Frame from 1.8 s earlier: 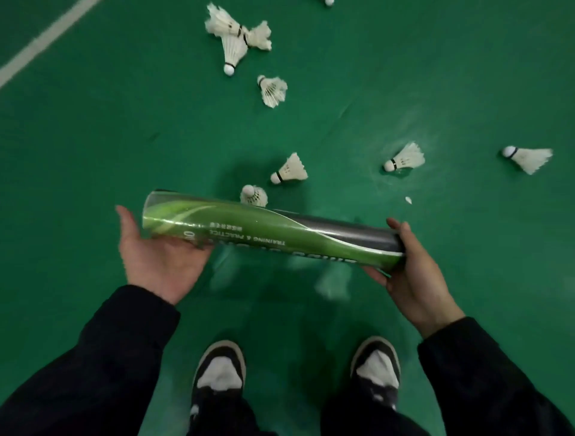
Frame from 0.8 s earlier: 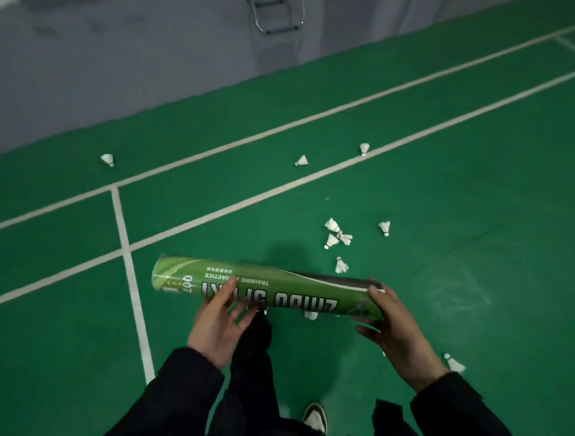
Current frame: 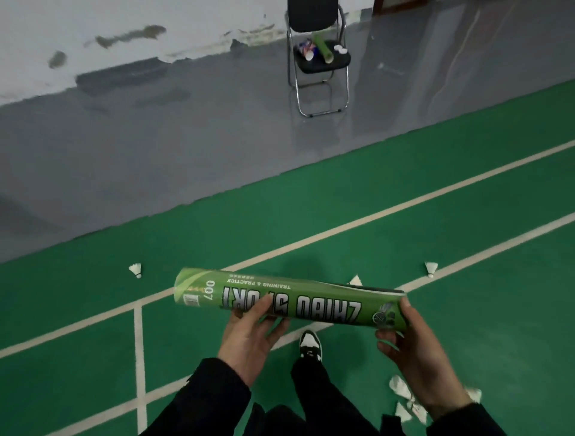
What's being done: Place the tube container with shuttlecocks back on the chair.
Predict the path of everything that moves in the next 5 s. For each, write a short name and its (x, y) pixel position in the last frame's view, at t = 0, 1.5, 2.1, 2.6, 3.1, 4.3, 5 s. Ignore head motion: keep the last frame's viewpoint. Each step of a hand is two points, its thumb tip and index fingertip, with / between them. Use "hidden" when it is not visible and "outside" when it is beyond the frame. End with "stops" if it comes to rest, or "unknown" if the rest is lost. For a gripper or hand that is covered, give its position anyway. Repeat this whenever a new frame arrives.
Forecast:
green shuttlecock tube: (289, 298) (301, 56) (305, 21) (303, 32) (303, 43) outside outside
white tube cap: (343, 51) (343, 51) (343, 51) (343, 51) (343, 51) outside hidden
left hand: (275, 300)/(265, 295) (298, 12)/(298, 30) outside outside/(309, 5) (305, 14)/(306, 17) outside outside
right hand: (399, 299)/(380, 305) (350, 24)/(342, 29) outside (345, 24)/(344, 28) (339, 52)/(344, 51) outside outside

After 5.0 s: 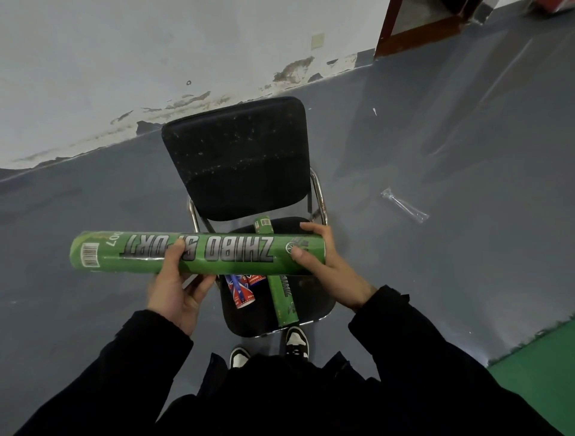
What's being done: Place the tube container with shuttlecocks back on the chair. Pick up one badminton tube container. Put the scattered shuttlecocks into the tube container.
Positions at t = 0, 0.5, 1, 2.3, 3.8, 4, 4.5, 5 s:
green shuttlecock tube: (199, 253) (204, 238) (304, 271) (291, 269) (291, 269) hidden hidden hidden
green and black tube with torn rim: (279, 282) (279, 282) (279, 282) (273, 264) outside outside hidden hidden
left hand: (184, 239)/(190, 242) (195, 226)/(199, 229) (273, 278)/(263, 277) (240, 356)/(236, 350) outside unknown
right hand: (289, 251)/(299, 222) (319, 225)/(315, 215) (300, 300)/(311, 283) (272, 322)/(274, 292) outside unknown

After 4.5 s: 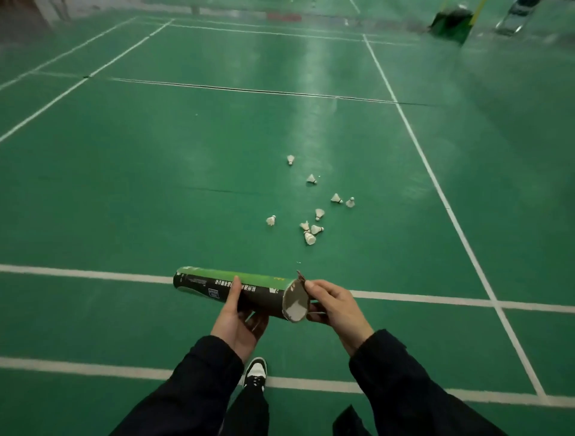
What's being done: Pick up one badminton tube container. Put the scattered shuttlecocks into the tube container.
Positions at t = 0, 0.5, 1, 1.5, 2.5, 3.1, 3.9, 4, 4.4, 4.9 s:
green and black tube with torn rim: (241, 291) (349, 212) (459, 216) (557, 264) (544, 352) outside (393, 354) (362, 350) (282, 338) (246, 340)
left hand: (243, 277)/(257, 286) (358, 193)/(366, 213) (484, 195)/(478, 218) outside outside/(568, 372) outside (426, 330)/(416, 349) (392, 332)/(388, 347) (304, 310)/(303, 320) (258, 319)/(261, 325)
right hand: (305, 284)/(296, 291) (405, 204)/(397, 209) (533, 214)/(518, 219) outside outside outside (461, 343)/(455, 342) (430, 339)/(422, 340) (341, 295)/(337, 299) (298, 307)/(294, 304)

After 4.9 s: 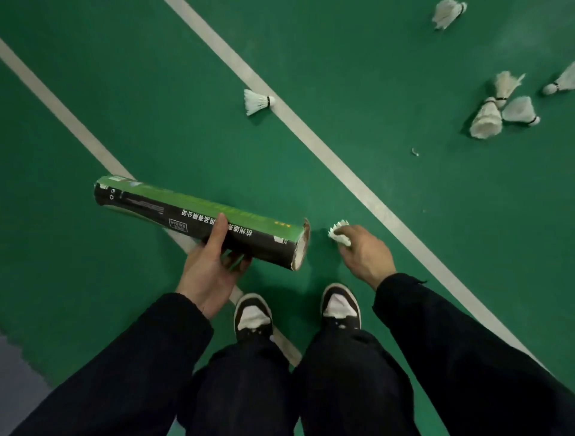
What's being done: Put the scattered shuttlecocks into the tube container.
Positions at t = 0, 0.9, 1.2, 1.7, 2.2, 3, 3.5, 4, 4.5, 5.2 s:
green and black tube with torn rim: (201, 222) (206, 94) (136, 124) (181, 114) (346, 68) (448, 30) (503, 16) (498, 38) outside (469, 5)
white shuttlecock: (258, 102) (258, 102) (258, 103) (285, 99) hidden hidden hidden hidden hidden hidden
white shuttlecock: (486, 120) (486, 120) (486, 120) (486, 120) (486, 120) (485, 120) (559, 125) (556, 102) hidden hidden
white shuttlecock: (521, 111) (521, 111) (521, 111) (521, 111) (521, 111) (521, 111) (521, 111) (521, 111) (537, 105) (563, 94)
tattered white shuttlecock: (507, 86) (507, 86) (507, 86) (507, 86) (507, 86) (507, 86) (559, 85) outside (552, 76) (522, 103)
left hand: (222, 221)/(235, 228) (219, 88)/(234, 100) (159, 108)/(172, 121) (195, 99)/(212, 114) (380, 57)/(377, 82) (475, 32)/(453, 53) (533, 20)/(501, 40) (524, 40)/(507, 62) outside/(543, 16) (492, 2)/(480, 20)
right hand: (338, 244)/(336, 231) (274, 139)/(265, 127) (256, 97)/(252, 84) (272, 96)/(269, 100) (448, 134)/(442, 128) (506, 125)/(511, 103) outside outside (565, 45)/outside (553, 99)/(561, 98)

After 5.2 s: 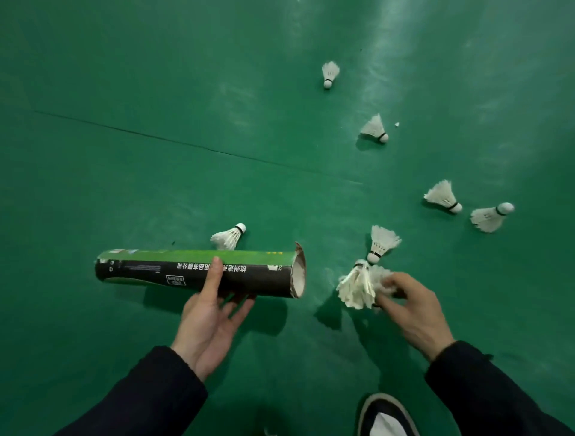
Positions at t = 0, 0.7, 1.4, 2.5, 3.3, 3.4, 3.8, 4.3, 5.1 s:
green and black tube with torn rim: (200, 271) (217, 254) (236, 254) (243, 252) (181, 259) (191, 257) (216, 251) (193, 262) (184, 262)
white shuttlecock: (381, 280) (332, 260) hidden hidden hidden hidden hidden hidden hidden
tattered white shuttlecock: (356, 285) (363, 216) (363, 216) (363, 216) (336, 215) (315, 238) hidden hidden hidden
white shuttlecock: (229, 237) (229, 237) (229, 237) (229, 237) (229, 237) (229, 237) (229, 237) (229, 237) (286, 258)
left hand: (220, 262)/(234, 266) (246, 246)/(254, 251) (270, 258)/(274, 259) (265, 249)/(272, 255) (212, 247)/(221, 253) (217, 247)/(226, 253) (239, 250)/(249, 254) (207, 253)/(223, 256) (202, 252)/(220, 259)
right hand: (374, 292)/(380, 293) (337, 270)/(330, 260) (314, 289)/(309, 282) (314, 284)/(313, 269) (335, 222)/(351, 203) (312, 250)/(327, 230) (286, 293)/(274, 280) (274, 280)/(262, 271) (280, 253)/(291, 250)

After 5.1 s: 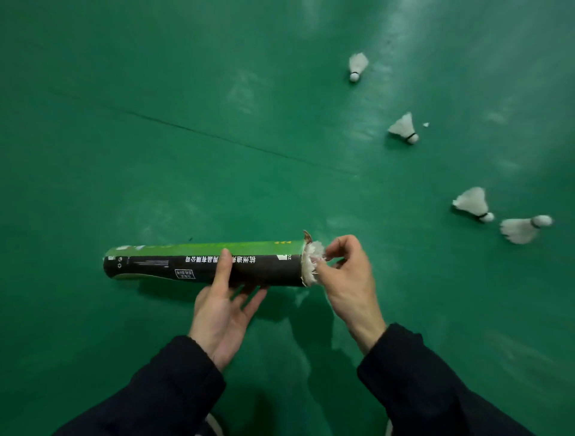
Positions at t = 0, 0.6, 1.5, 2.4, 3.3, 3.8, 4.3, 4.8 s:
green and black tube with torn rim: (208, 263) (381, 218) (420, 178) (412, 131) (308, 116) (330, 84) (335, 113) (358, 91)
white shuttlecock: (524, 228) (524, 228) (558, 241) hidden hidden hidden hidden hidden
white shuttlecock: (473, 204) (473, 204) (473, 204) (473, 204) (395, 112) hidden hidden hidden
white shuttlecock: (404, 129) (404, 129) (404, 129) (404, 129) (404, 129) (404, 129) (405, 131) (428, 93)
left hand: (229, 254)/(244, 260) (429, 226)/(396, 235) (447, 176)/(438, 190) (433, 137)/(436, 156) (326, 106)/(329, 128) (348, 75)/(330, 125) (350, 103)/(348, 123) (374, 80)/(371, 102)
right hand: (311, 258)/(323, 255) (471, 277)/(437, 270) (539, 244)/(562, 236) (465, 181)/(457, 164) (394, 115)/(383, 118) (384, 85)/(387, 73) (413, 131)/(404, 119) (428, 113)/(417, 100)

